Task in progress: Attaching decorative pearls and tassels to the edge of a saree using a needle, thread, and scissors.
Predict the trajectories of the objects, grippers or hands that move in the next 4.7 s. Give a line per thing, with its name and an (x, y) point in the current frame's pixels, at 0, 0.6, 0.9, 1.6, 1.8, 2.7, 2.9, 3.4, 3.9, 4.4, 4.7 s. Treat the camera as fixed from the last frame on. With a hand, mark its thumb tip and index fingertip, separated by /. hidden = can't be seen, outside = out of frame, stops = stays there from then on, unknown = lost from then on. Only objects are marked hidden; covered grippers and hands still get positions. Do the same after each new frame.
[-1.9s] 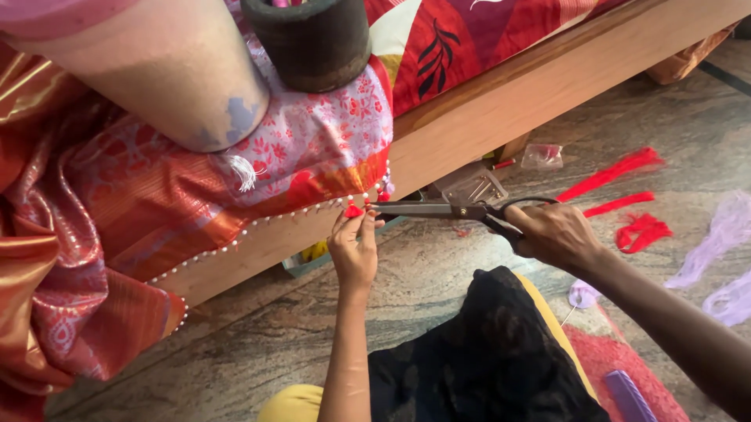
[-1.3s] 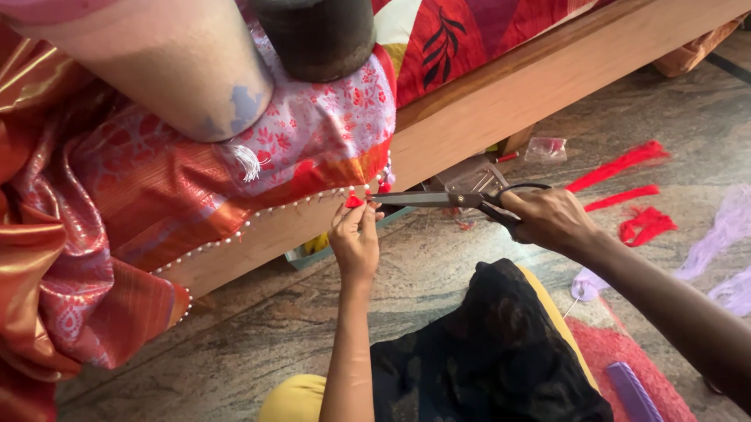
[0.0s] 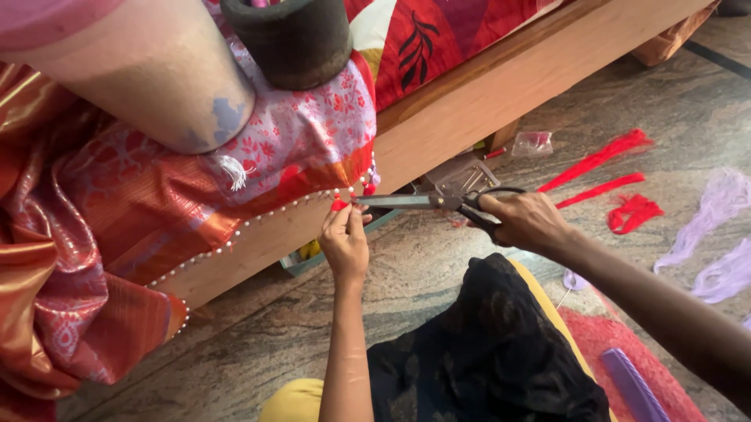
large black-handled scissors: (446, 203) (448, 206) (445, 208) (445, 207) (447, 206) (447, 203) (447, 202) (473, 240) (488, 300) (507, 376) (507, 376)
right hand: (494, 222)/(491, 208) (498, 231)/(493, 215) (496, 232)/(492, 217) (500, 230)/(492, 213) (499, 224)/(494, 210) (494, 217)/(497, 207) (495, 216)/(496, 207) (501, 275)/(516, 256) (534, 416)/(526, 400) (385, 222)/(371, 213) (371, 201)/(362, 194)

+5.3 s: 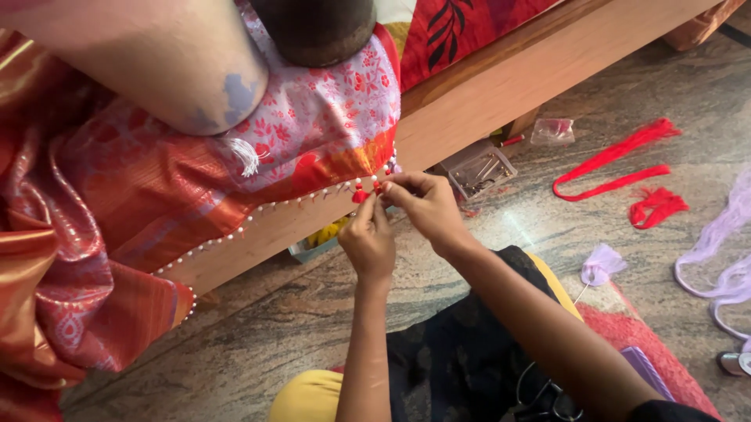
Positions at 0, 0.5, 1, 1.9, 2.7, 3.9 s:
small red tassel: (378, 190) (376, 189) (385, 183) (397, 174) hidden (374, 180)
left hand: (380, 198)/(381, 190) (383, 193)/(393, 179) (371, 182)/(369, 178) (389, 174)/(400, 173) (385, 193)/(384, 201) (379, 185)/(384, 185)
right hand: (388, 186)/(382, 182) (381, 179)/(372, 185) (386, 182)/(382, 185) (397, 192)/(394, 195) (331, 172)/(328, 165) (349, 120)/(349, 119)

